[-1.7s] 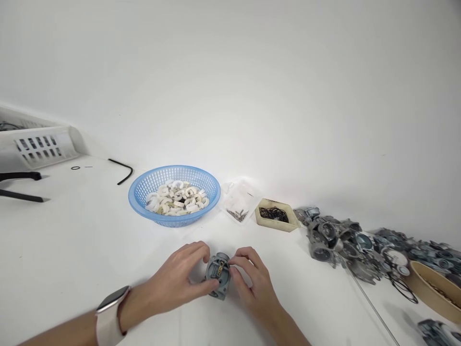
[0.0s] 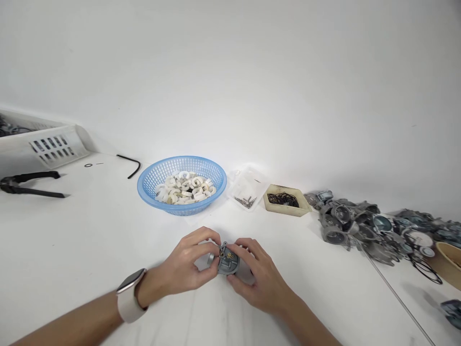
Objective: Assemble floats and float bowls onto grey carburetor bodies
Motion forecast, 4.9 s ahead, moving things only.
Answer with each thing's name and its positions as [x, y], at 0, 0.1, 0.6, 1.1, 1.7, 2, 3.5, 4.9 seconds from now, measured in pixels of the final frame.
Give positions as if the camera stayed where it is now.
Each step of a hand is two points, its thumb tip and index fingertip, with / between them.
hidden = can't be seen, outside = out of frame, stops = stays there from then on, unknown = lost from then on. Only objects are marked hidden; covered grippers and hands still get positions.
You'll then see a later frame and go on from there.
left hand: [216, 255]/[221, 259] [217, 257]/[221, 261] [218, 263]/[218, 269] [220, 265]/[215, 273] [218, 261]/[220, 266] [216, 261]/[216, 266] [217, 263]/[221, 268] [217, 263]/[221, 276]
right hand: [234, 275]/[227, 247] [234, 275]/[227, 248] [233, 277]/[228, 252] [235, 276]/[228, 254] [231, 276]/[226, 252] [231, 277]/[226, 254] [237, 276]/[231, 260] [237, 267]/[228, 266]

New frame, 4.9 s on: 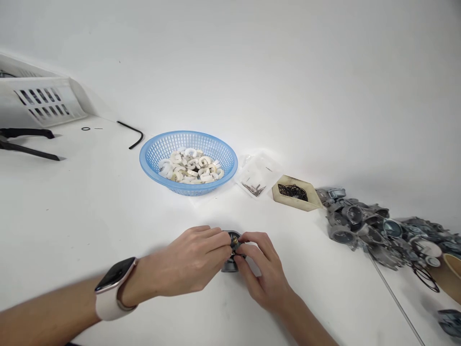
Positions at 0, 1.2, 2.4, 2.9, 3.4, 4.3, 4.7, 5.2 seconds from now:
left hand: [224, 250]/[226, 264] [225, 256]/[234, 255] [229, 269]/[244, 235] [231, 265]/[247, 244] [232, 264]/[246, 244] [236, 272]/[245, 249] [239, 269]/[246, 253] [238, 273]/[248, 252]
right hand: [243, 256]/[235, 254] [261, 250]/[261, 258] [250, 258]/[239, 255] [248, 251]/[237, 249] [248, 254]/[238, 259] [246, 255]/[237, 260] [245, 255]/[235, 260] [244, 258]/[233, 263]

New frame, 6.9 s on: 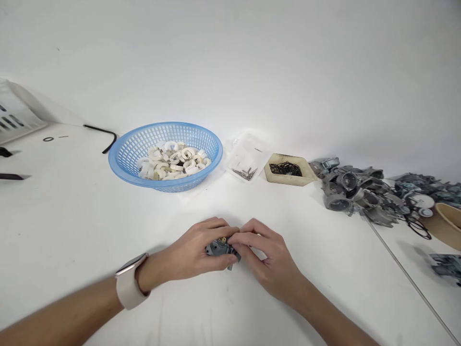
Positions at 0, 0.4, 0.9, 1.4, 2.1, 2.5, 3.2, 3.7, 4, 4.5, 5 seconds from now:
blue-grey carburetor body with brass jets: [222, 248] [223, 248] [222, 247] [223, 247] [222, 248] [222, 247] [221, 235] [219, 237] [221, 239] [220, 243] [222, 246]
black rubber O-ring: hidden hidden hidden hidden hidden hidden [267, 260] [245, 230] stops
left hand: [235, 255]/[242, 243] [235, 255]/[238, 243] [235, 254]/[238, 243] [233, 259]/[243, 237] [237, 259]/[239, 246] [232, 262]/[239, 239] [228, 247]/[233, 226] [221, 250]/[225, 209] [228, 251]/[229, 222] [231, 257]/[232, 227] [231, 265]/[232, 225]
right hand: [240, 242]/[228, 247] [241, 243]/[230, 244] [242, 238]/[235, 247] [248, 248]/[237, 253] [243, 238]/[237, 246] [244, 245]/[240, 253] [276, 245]/[269, 257] [250, 226]/[249, 236] [254, 224]/[253, 230] [238, 237]/[233, 240] [243, 240]/[239, 247]

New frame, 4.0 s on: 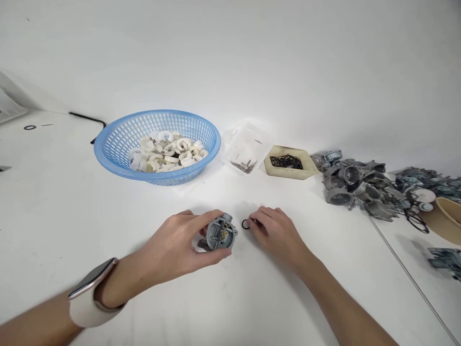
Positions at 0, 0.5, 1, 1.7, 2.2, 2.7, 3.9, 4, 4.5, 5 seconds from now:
blue-grey carburetor body with brass jets: [218, 235] [218, 239] [220, 241] [217, 259] [214, 260] [214, 258] [213, 273] [213, 272] [216, 265] [221, 259]
left hand: [226, 247]/[227, 217] [229, 253]/[230, 223] [229, 261]/[230, 220] [231, 275]/[237, 231] [231, 294]/[234, 238] [233, 294]/[236, 250] [227, 290]/[237, 245] [228, 289]/[238, 244] [238, 305]/[240, 240] [242, 296]/[241, 243]
right hand: [253, 219]/[252, 225] [237, 233]/[232, 236] [242, 235]/[237, 243] [239, 247]/[243, 261] [241, 258]/[236, 262] [243, 256]/[234, 257] [239, 260]/[242, 272] [239, 261]/[243, 272] [242, 252]/[251, 269] [240, 247]/[250, 259]

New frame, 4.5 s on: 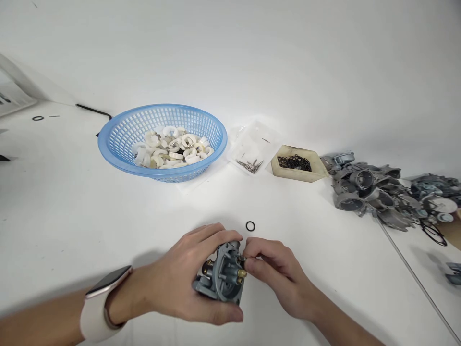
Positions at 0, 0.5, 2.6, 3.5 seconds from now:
blue-grey carburetor body with brass jets: [220, 273] [226, 267] [293, 155] [282, 160]
grey carburetor body: hidden hidden outside [225, 251]
left hand: [241, 314]/[245, 245] [246, 306]/[246, 248] outside [220, 286]/[238, 223]
right hand: [247, 258]/[256, 276] [245, 252]/[255, 265] [285, 156]/[293, 146] [237, 264]/[215, 235]

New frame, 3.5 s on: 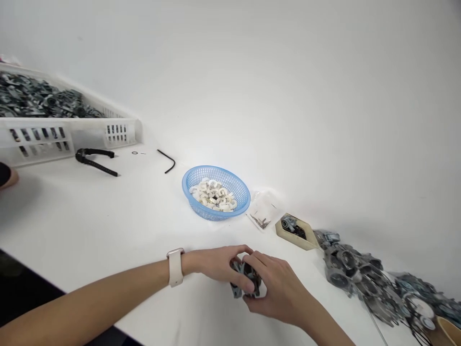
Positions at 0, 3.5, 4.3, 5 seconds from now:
white plastic float: hidden hidden [236, 214] [262, 281]
right hand: [252, 295]/[240, 266] [240, 214]/[229, 215] [237, 220]/[234, 217] [258, 297]/[258, 270]

